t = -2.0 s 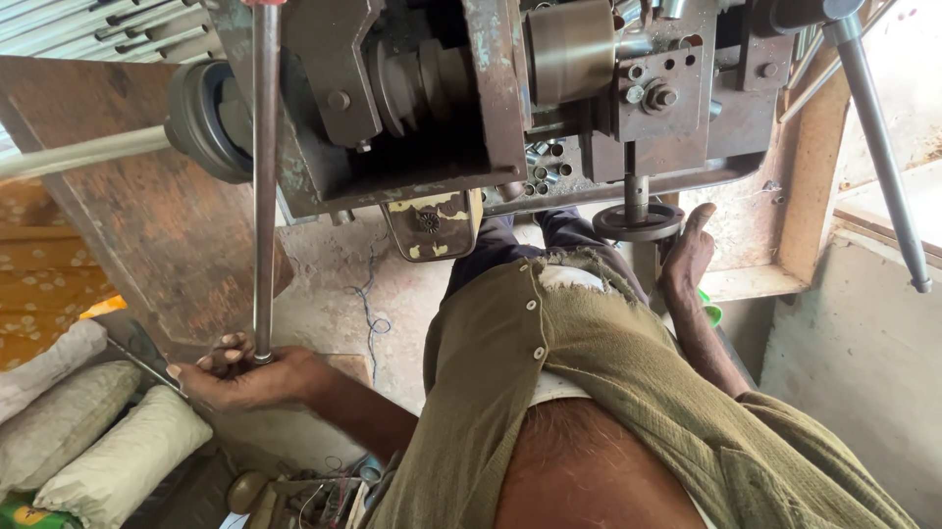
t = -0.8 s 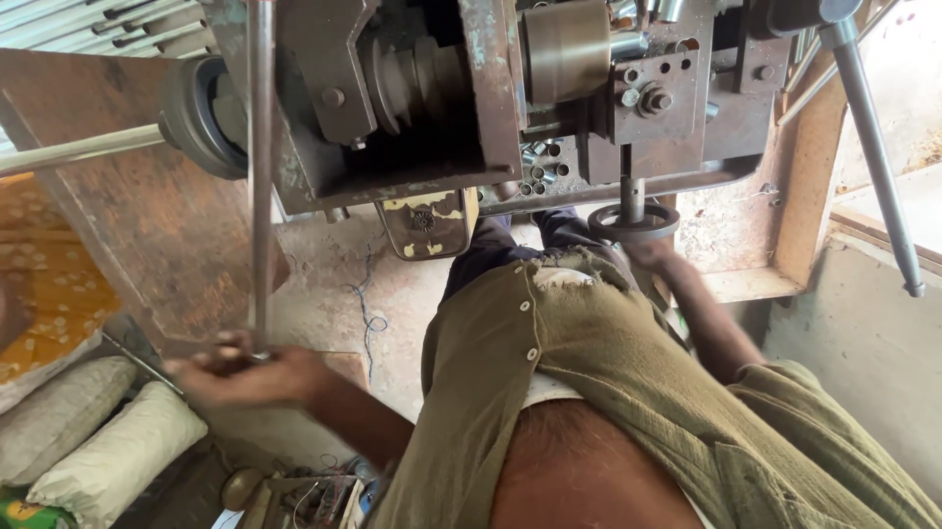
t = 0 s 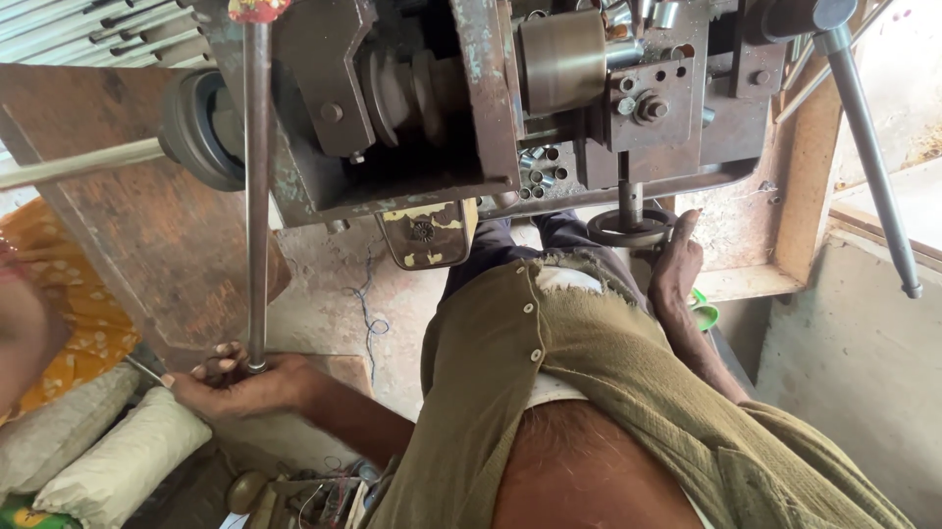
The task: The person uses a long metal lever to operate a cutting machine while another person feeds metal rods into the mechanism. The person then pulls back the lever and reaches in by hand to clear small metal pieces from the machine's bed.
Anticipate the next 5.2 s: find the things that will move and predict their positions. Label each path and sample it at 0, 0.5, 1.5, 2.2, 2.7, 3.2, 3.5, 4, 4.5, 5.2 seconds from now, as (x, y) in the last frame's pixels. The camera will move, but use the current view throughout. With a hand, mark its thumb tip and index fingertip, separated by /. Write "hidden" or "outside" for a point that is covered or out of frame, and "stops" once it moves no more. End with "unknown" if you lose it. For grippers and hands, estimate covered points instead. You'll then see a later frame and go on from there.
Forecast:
long metal lever: (258, 188) (258, 186) (270, 186) (292, 189) (291, 193) (269, 185) (266, 195) stops
left hand: (171, 381)/(206, 376) (171, 383)/(206, 374) (261, 349)/(213, 376) (290, 349)/(241, 376) (286, 355)/(240, 376) (227, 363)/(221, 367) (190, 396)/(224, 378) (194, 394)/(220, 371) (189, 390)/(221, 380) (186, 392)/(222, 378)
right hand: (695, 217)/(653, 222) (707, 212)/(668, 251) (624, 224)/(603, 225) (625, 218)/(638, 216) (601, 223)/(611, 209) (643, 254)/(633, 253) (599, 243)/(597, 243) (686, 223)/(641, 233) (697, 223)/(648, 235) (705, 218)/(652, 237)

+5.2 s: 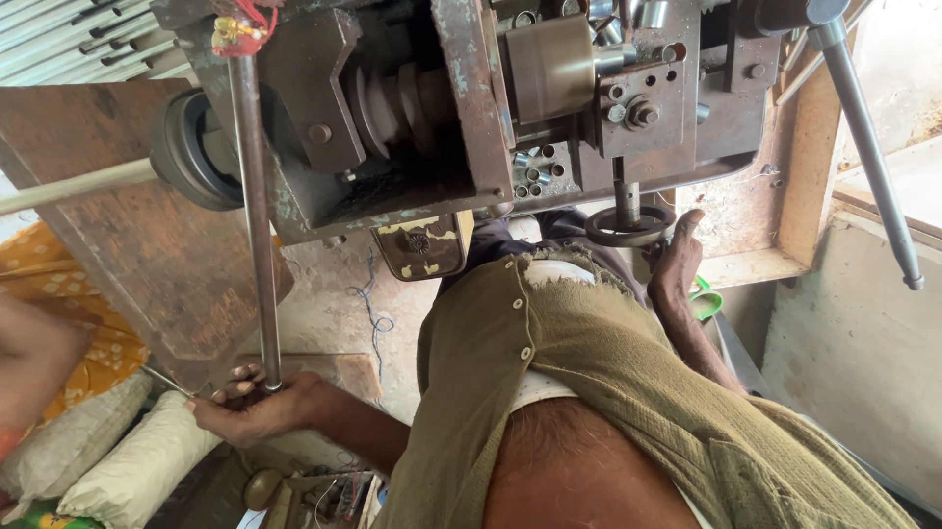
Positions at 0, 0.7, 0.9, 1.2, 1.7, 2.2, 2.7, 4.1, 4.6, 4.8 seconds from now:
long metal lever: (258, 215) (256, 212) (248, 214) (260, 212) (280, 206) (272, 202) (270, 203) (254, 210) stops
left hand: (188, 410)/(224, 394) (190, 402)/(219, 396) (186, 403)/(217, 397) (241, 378)/(223, 392) (279, 383)/(266, 387) (265, 377)/(236, 389) (265, 362)/(222, 393) (172, 415)/(212, 399) stops
right hand: (702, 217)/(650, 235) (610, 229)/(599, 232) (629, 255)/(613, 258) (631, 232)/(629, 225) (620, 223)/(617, 230) (609, 228)/(600, 227) (600, 227)/(590, 227) (629, 238)/(621, 257) (678, 222)/(639, 246) (684, 223)/(646, 247)

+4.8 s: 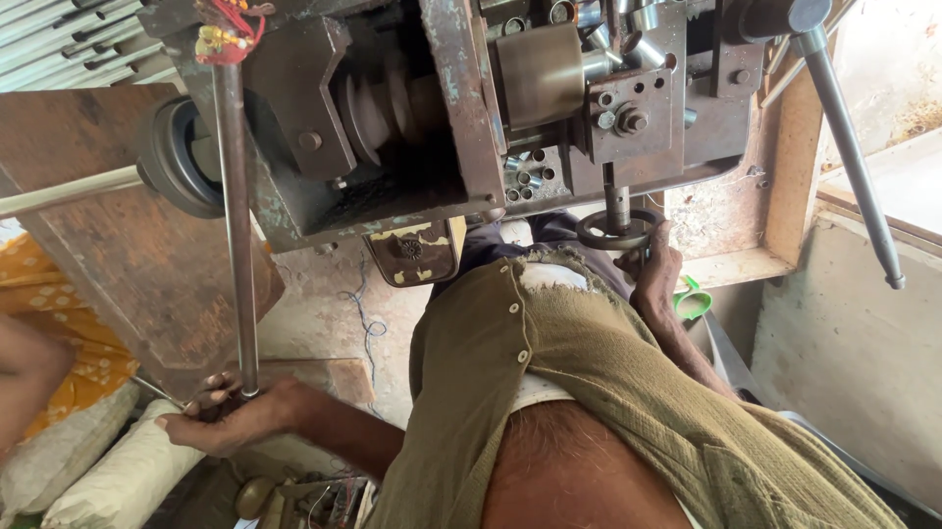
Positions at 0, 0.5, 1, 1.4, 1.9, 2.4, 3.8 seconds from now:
left hand: (158, 427)/(195, 406) (167, 431)/(202, 408) (167, 427)/(206, 410) (166, 423)/(203, 408) (170, 425)/(204, 410) (211, 411)/(174, 407) (160, 423)/(195, 405)
right hand: (671, 225)/(634, 249) (682, 216)/(651, 217) (691, 211)/(653, 214) (694, 206)/(652, 214) (689, 204)/(644, 223) (648, 245)/(633, 241) (689, 217)/(642, 222)

